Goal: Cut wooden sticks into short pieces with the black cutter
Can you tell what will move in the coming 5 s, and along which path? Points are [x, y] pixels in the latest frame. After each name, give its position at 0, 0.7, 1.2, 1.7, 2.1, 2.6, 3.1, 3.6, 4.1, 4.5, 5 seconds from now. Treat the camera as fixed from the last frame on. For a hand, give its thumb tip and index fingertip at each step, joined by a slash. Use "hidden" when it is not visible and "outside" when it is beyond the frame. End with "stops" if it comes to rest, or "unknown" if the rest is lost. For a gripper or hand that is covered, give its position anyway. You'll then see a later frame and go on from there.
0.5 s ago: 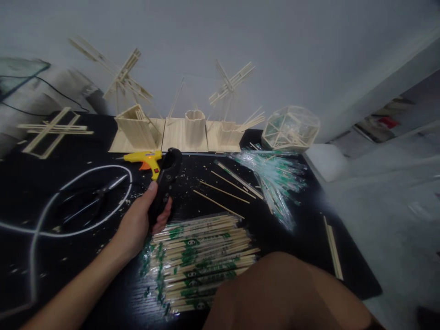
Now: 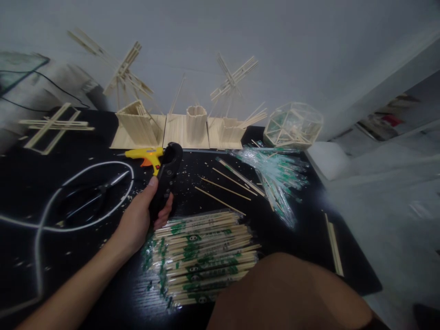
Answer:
black cutter: [165, 179] [159, 175] [156, 174] [150, 170] [165, 172] [172, 183] [170, 183] [171, 184] [163, 178] [162, 178] [169, 183]
wooden chopstick: hidden hidden hidden [193, 192] [201, 167] [199, 161] [199, 167] [197, 169] stops
clear and green chopstick wrapper: hidden hidden hidden [190, 189] [201, 167] [199, 161] [199, 167] [197, 169] stops
left hand: [158, 176]/[170, 204] [151, 173]/[167, 201] [148, 174]/[167, 201] [140, 172]/[163, 199] [158, 183]/[173, 192] [179, 194]/[159, 179] [178, 194]/[156, 180] [180, 195]/[159, 184] [173, 189]/[153, 182] [171, 187]/[151, 181] [177, 193]/[159, 187]

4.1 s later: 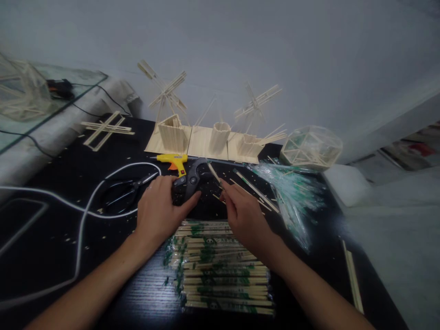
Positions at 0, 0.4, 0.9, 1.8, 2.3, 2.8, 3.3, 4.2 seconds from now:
black cutter: [189, 182] [188, 181] [194, 186] [190, 184] [187, 183] [182, 177] [184, 181] [172, 175]
wooden chopstick: [219, 180] [218, 179] [219, 178] [219, 180] [213, 187] [215, 187] [231, 192] [206, 190]
clear and green chopstick wrapper: [219, 181] [219, 181] [219, 180] [220, 182] [215, 188] [216, 188] [229, 181] [207, 192]
left hand: [198, 192]/[180, 184] [196, 191]/[179, 183] [201, 196]/[184, 189] [197, 194]/[181, 188] [194, 191]/[178, 186] [188, 184]/[174, 182] [188, 178]/[196, 181] [196, 191]/[188, 199]
right hand: [227, 194]/[216, 180] [226, 195]/[213, 190] [226, 194]/[214, 188] [228, 195]/[216, 193] [227, 200]/[215, 202] [232, 198]/[220, 201] [229, 190]/[223, 188] [214, 198]/[214, 207]

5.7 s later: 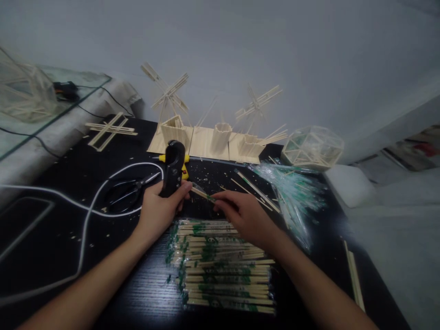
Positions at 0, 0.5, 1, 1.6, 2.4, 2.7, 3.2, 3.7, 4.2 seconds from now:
black cutter: [173, 171] [152, 165] [174, 174] [181, 177] [192, 179] [196, 185] [202, 191] [207, 196] [208, 196]
wooden chopstick: [206, 196] [207, 183] [211, 198] [225, 200] [226, 187] [228, 186] [227, 189] hidden hidden
clear and green chopstick wrapper: [210, 198] [282, 167] hidden hidden hidden hidden hidden hidden hidden
left hand: [191, 183]/[187, 188] [177, 171]/[172, 182] [194, 185]/[189, 193] [177, 179]/[192, 184] [191, 190]/[192, 183] [194, 196]/[194, 184] [198, 203]/[197, 191] [202, 207]/[200, 199] [203, 208]/[201, 199]
right hand: [218, 202]/[210, 202] [295, 169]/[291, 168] [220, 208]/[217, 204] [233, 210]/[234, 214] [232, 192]/[226, 195] [232, 190]/[225, 195] [226, 191]/[222, 188] [222, 194]/[224, 194] [220, 195]/[224, 198]

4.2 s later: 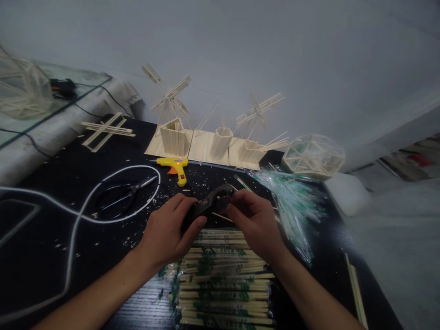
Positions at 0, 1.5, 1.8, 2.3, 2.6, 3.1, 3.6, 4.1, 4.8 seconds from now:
left hand: [201, 217]/[199, 206] [201, 215]/[196, 213] [199, 219]/[197, 211] [200, 216]/[196, 213] [201, 213]/[193, 217] [203, 211]/[192, 219] [203, 209]/[191, 219] [202, 209]/[192, 206] [203, 210]/[191, 207]
right hand: [220, 205]/[224, 208] [220, 203]/[227, 208] [223, 207]/[228, 211] [220, 202]/[225, 214] [220, 198]/[225, 212] [219, 198]/[221, 208] [220, 197]/[220, 205] [224, 193]/[222, 205] [223, 194]/[222, 206]

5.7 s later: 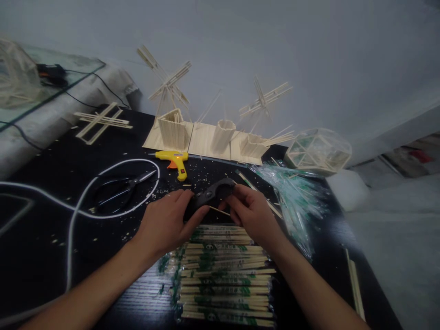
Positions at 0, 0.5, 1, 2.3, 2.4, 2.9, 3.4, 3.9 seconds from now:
black cutter: [206, 196] [205, 196] [181, 176] [143, 167] [143, 166] [141, 167] [141, 163] [171, 164]
thin wooden stick: [219, 211] [219, 211] [219, 211] [250, 206] [253, 207] [225, 210] [229, 223] [229, 223]
wooden chopstick: hidden hidden [226, 186] [202, 176] [203, 177] [201, 170] [202, 182] [208, 208]
left hand: [204, 207]/[191, 205] [204, 205]/[190, 215] [194, 188]/[191, 202] [177, 179]/[170, 178] [177, 180]/[170, 178] [174, 178]/[169, 179] [174, 182]/[168, 179] [186, 194]/[182, 190]
right hand: [223, 193]/[222, 200] [225, 191]/[223, 194] [255, 170]/[259, 175] [241, 200]/[236, 201] [245, 197]/[239, 198] [230, 214]/[227, 213] [235, 205]/[230, 201] [247, 190]/[242, 190]

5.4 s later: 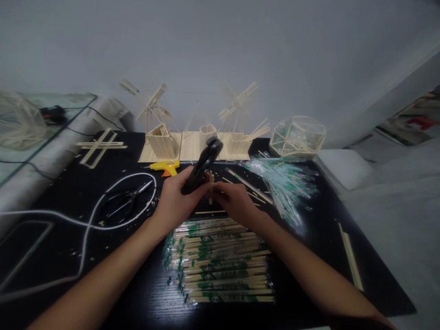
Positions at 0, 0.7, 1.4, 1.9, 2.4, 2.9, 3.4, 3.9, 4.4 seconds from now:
black cutter: [200, 169] [198, 165] [201, 169] [201, 167] [203, 168] [186, 180] [194, 184] [194, 186] [188, 181]
left hand: [211, 184]/[208, 182] [214, 184]/[210, 182] [209, 184]/[208, 183] [211, 183]/[207, 181] [215, 185]/[211, 184] [189, 192]/[180, 184] [182, 198]/[177, 184] [179, 197]/[179, 186] [168, 194]/[173, 179]

